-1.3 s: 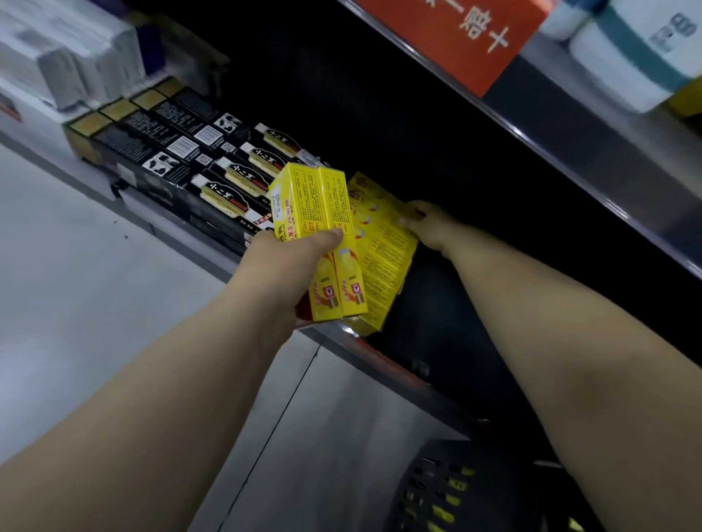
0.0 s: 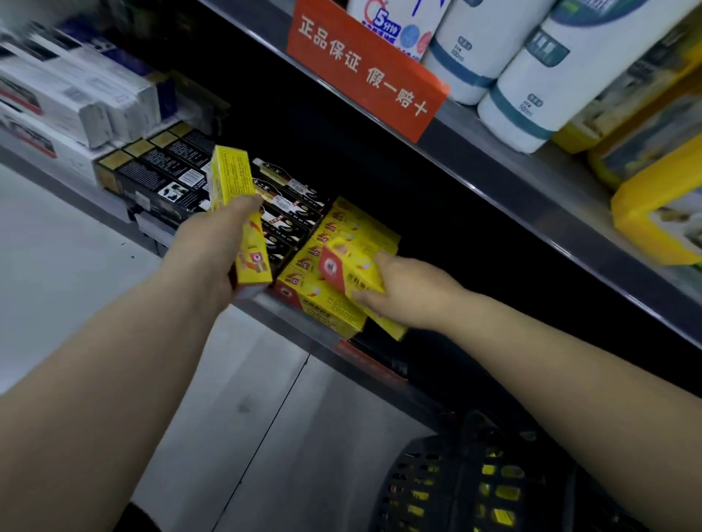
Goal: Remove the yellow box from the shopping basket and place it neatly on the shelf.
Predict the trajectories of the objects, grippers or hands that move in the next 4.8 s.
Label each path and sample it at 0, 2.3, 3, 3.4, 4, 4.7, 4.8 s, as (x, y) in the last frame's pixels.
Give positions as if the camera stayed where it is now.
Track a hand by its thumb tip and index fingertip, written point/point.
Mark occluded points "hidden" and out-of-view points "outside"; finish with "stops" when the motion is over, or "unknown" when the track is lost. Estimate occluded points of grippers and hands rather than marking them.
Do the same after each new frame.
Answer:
yellow shoe polish box: (362, 287) (332, 286) (343, 297) stops
yellow shoe polish box: (241, 217) (343, 264) (352, 272) stops
left hand: (262, 194)/(246, 220) (345, 278)/(341, 257) outside outside outside outside outside
right hand: (350, 291)/(374, 269) (353, 308)/(357, 247) (576, 521)/(566, 483) outside outside outside outside

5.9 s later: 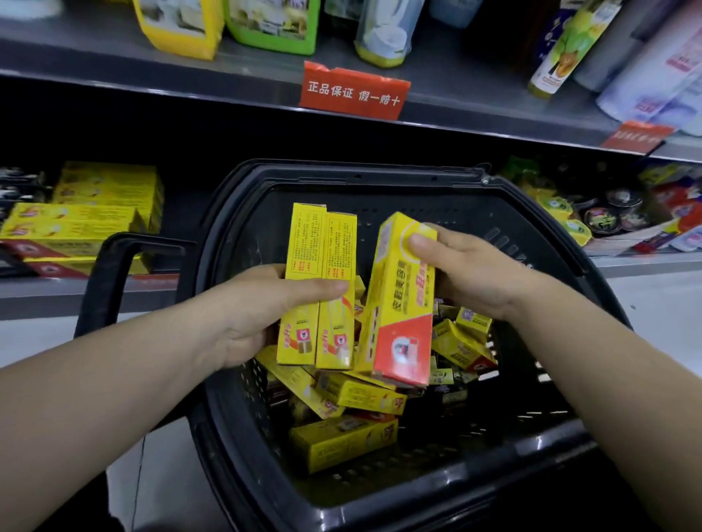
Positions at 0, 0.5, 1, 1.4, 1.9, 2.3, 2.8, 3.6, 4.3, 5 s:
yellow shoe polish box: (302, 284) (270, 255) (36, 221) outside outside outside outside (0, 237) (16, 212) (92, 176)
yellow shoe polish box: (337, 291) (318, 260) (144, 221) (3, 226) (6, 236) (12, 243) (28, 222) (97, 177) (92, 181) (87, 185)
yellow shoe polish box: (398, 301) (377, 279) (235, 208) (64, 203) (77, 155) (76, 203) stops
left hand: (349, 297)/(348, 290) (325, 260)/(330, 258) (148, 208)/(178, 224) (5, 210)/(19, 225) outside (2, 229)/outside (5, 203)/(47, 223) outside/(16, 225) (5, 193)/(23, 211) (46, 226)/(63, 239)
right hand: (409, 240)/(385, 242) (370, 202)/(340, 230) (244, 121)/(204, 163) (89, 129)/(101, 152) (123, 160)/(131, 146) (100, 217)/(111, 191) (58, 235)/outside (121, 179)/(127, 165) (47, 210)/outside (107, 180)/(110, 160)

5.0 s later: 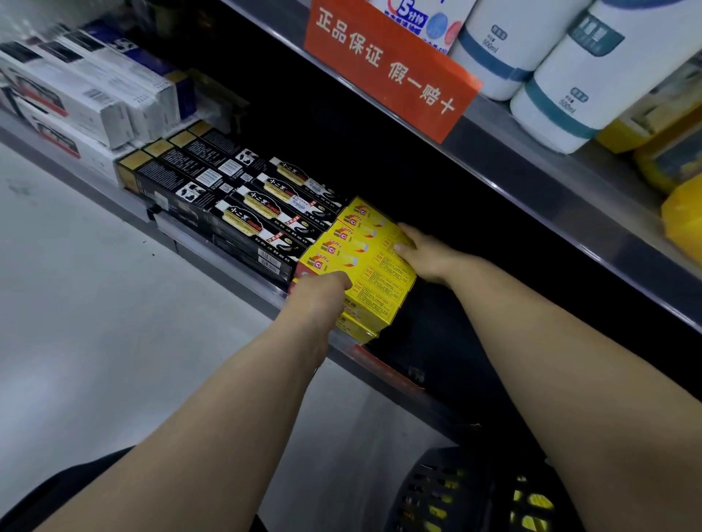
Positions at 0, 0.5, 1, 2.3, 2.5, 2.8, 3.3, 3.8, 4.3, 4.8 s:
left hand: (347, 280)/(337, 285) (465, 303)/(461, 277) outside outside outside outside outside outside outside outside/(662, 471)
right hand: (392, 243)/(398, 221) (449, 295)/(446, 268) outside outside outside outside outside outside outside outside

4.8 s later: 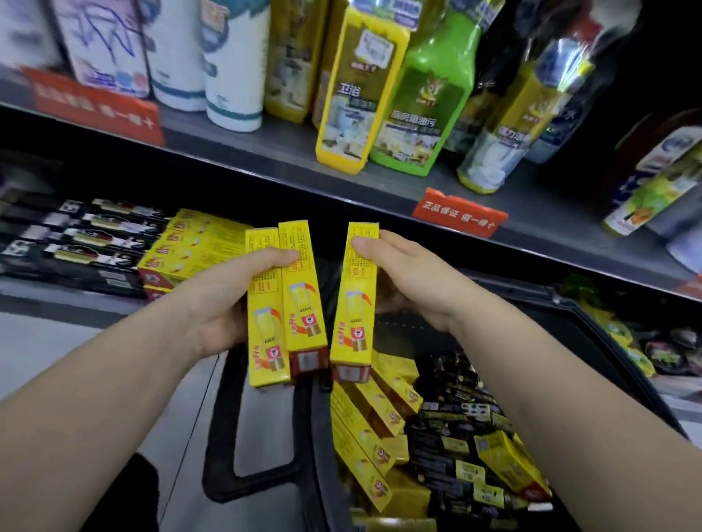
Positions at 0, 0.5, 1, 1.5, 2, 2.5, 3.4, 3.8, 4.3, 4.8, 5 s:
yellow shoe polish box: (267, 308) (154, 293) (167, 285) (186, 291) (181, 285) (162, 273) (195, 274) (188, 271) (211, 239) (177, 259) (172, 257)
yellow shoe polish box: (303, 296) (168, 266) (174, 258) (196, 264) (194, 258) (218, 229) (222, 204) (213, 202) (224, 204) stops
yellow shoe polish box: (355, 301) (237, 255) (243, 199) (217, 208) (197, 205) hidden hidden hidden hidden hidden hidden
left hand: (303, 265)/(310, 270) (164, 246)/(162, 254) (167, 237)/(158, 249) (182, 245)/(177, 256) (182, 240)/(182, 251) (155, 224)/(171, 244) (173, 236)/(181, 255) (176, 238)/(180, 253) (91, 234)/(102, 236) (170, 274)/(178, 271) (167, 268)/(158, 261)
right hand: (352, 239)/(342, 252) (243, 209)/(255, 220) (257, 174)/(276, 186) (234, 216)/(237, 208) (214, 239)/(187, 197) (234, 249)/(238, 229) (227, 210)/(234, 199) (212, 220)/(210, 181) (221, 253)/(239, 232) (209, 285)/(205, 252) (206, 288)/(209, 250)

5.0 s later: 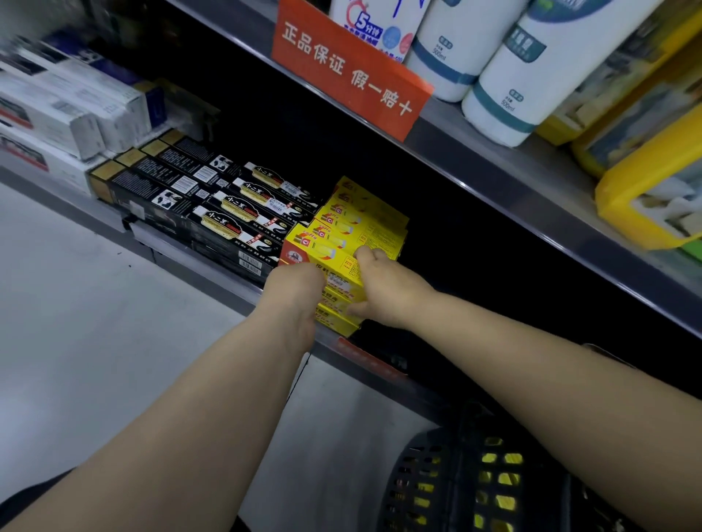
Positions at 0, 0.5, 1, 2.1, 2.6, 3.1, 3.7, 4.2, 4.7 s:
yellow shoe polish box: (324, 264) (345, 279) stops
yellow shoe polish box: hidden hidden (524, 492) (662, 508) (700, 512) (670, 486) (638, 451) (354, 286) (269, 256)
yellow shoe polish box: hidden hidden outside (565, 524) outside outside (680, 492) (388, 298) (305, 258)
yellow shoe polish box: hidden hidden outside outside outside outside outside (577, 411) (401, 221)
left hand: (319, 279)/(319, 273) (550, 393)/(555, 390) outside outside/(658, 493) outside/(691, 495) outside/(680, 479) outside/(657, 437) (397, 269)/(394, 287) (296, 231)/(275, 245)
right hand: (343, 308)/(355, 260) (561, 376)/(583, 368) (531, 524)/(536, 488) (571, 524)/(571, 512) outside outside/(477, 507) outside (567, 298)/(561, 318) (440, 208)/(435, 232)

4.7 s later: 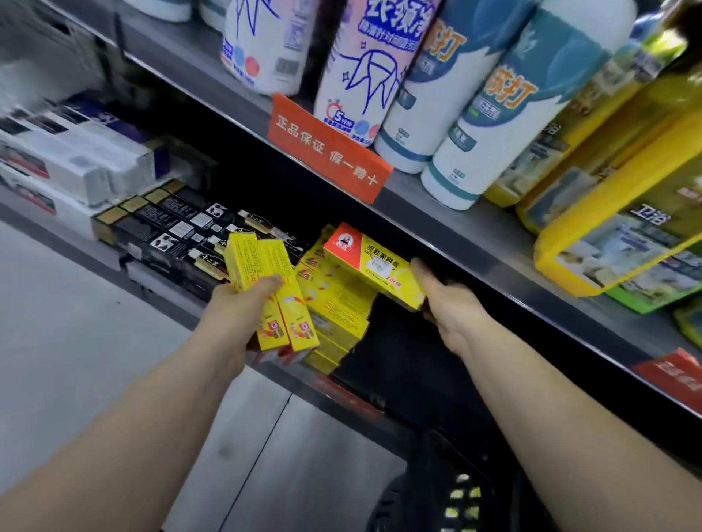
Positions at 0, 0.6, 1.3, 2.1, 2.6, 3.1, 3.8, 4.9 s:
yellow shoe polish box: (256, 296) (261, 294) (299, 303) (267, 295) (275, 296) (337, 298) (344, 262) (348, 265)
yellow shoe polish box: (288, 298) (292, 293) (334, 313) (386, 252) (336, 275) stops
yellow shoe polish box: (375, 267) (335, 296) (332, 294) stops
left hand: (281, 274)/(262, 286) (280, 271)/(264, 283) (335, 288)/(319, 288) (263, 261)/(281, 284) (269, 260)/(268, 275) (313, 263)/(321, 276) (324, 306)/(315, 310) (372, 308)/(367, 302)
right hand: (409, 256)/(407, 276) (335, 338)/(352, 289) (335, 342)/(330, 237) (392, 266)/(411, 245) (354, 295)/(354, 268) (339, 305)/(339, 271) (355, 279)/(356, 251) (375, 299)/(384, 280)

